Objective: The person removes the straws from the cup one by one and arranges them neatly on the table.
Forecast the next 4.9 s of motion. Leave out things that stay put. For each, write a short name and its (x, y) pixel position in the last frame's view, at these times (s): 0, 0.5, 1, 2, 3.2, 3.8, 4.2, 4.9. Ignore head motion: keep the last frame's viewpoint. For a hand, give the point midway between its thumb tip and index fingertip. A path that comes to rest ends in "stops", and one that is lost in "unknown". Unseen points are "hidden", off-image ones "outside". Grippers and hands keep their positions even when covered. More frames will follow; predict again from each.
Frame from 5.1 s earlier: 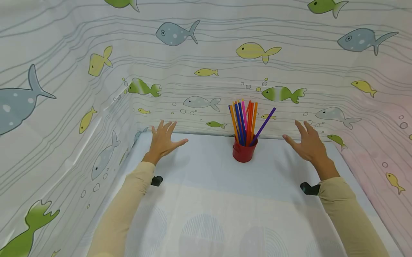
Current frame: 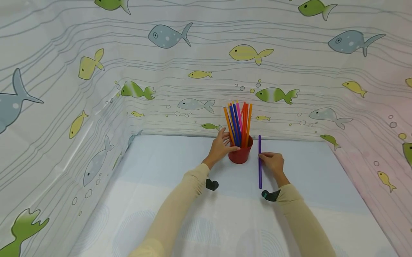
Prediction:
orange straw: (248, 127) (248, 127) (248, 127) (248, 127) (249, 127) (250, 126) (252, 119) (265, 108)
right hand: (258, 155) (256, 156) (255, 157) (260, 135) (246, 129) (246, 127) (248, 121) (263, 104)

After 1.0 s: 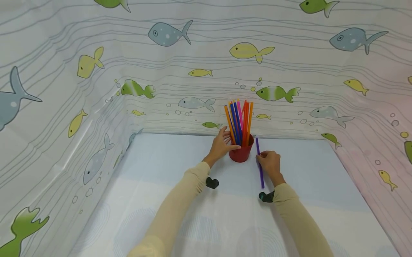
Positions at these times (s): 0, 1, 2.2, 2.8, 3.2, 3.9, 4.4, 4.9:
orange straw: (249, 126) (249, 126) (249, 126) (250, 125) (253, 118) (266, 106) (269, 119) (268, 139)
right hand: (256, 156) (260, 134) (246, 128) (247, 126) (249, 120) (264, 103) (267, 114) (265, 133)

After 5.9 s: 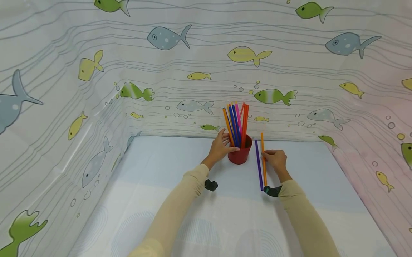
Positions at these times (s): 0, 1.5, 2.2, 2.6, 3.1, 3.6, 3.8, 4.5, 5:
red straw: (245, 128) (245, 128) (245, 128) (245, 128) (245, 128) (245, 128) (245, 128) (252, 117) (261, 106)
right hand: (261, 154) (259, 155) (254, 129) (247, 127) (243, 128) (242, 128) (243, 128) (250, 114) (260, 101)

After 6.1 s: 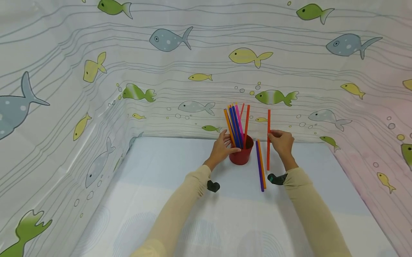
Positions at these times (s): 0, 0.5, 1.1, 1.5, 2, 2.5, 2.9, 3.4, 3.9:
red straw: (268, 140) (268, 153) (267, 159) (265, 161) stops
right hand: (267, 132) (266, 144) (264, 151) (263, 154) (262, 155) (261, 155) (262, 155) (262, 144) (255, 129)

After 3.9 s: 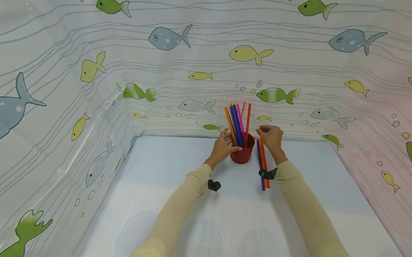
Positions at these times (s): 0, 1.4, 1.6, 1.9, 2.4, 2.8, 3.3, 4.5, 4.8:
red straw: (247, 127) (247, 126) (248, 127) (248, 126) (251, 120) (255, 114) (265, 107) (270, 148) (269, 154)
right hand: (256, 127) (244, 126) (245, 126) (245, 125) (248, 117) (253, 107) (264, 101) (268, 140) (267, 145)

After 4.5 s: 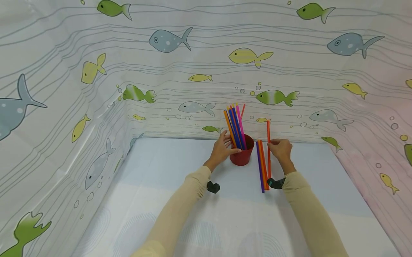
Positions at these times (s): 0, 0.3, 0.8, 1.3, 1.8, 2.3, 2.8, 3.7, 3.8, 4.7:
red straw: (269, 150) (269, 156) (269, 161) (268, 163) (268, 164) (266, 164) (266, 164) hidden hidden hidden
right hand: (267, 142) (267, 147) (266, 153) (265, 155) (265, 155) (264, 151) (258, 132) (241, 128) stops

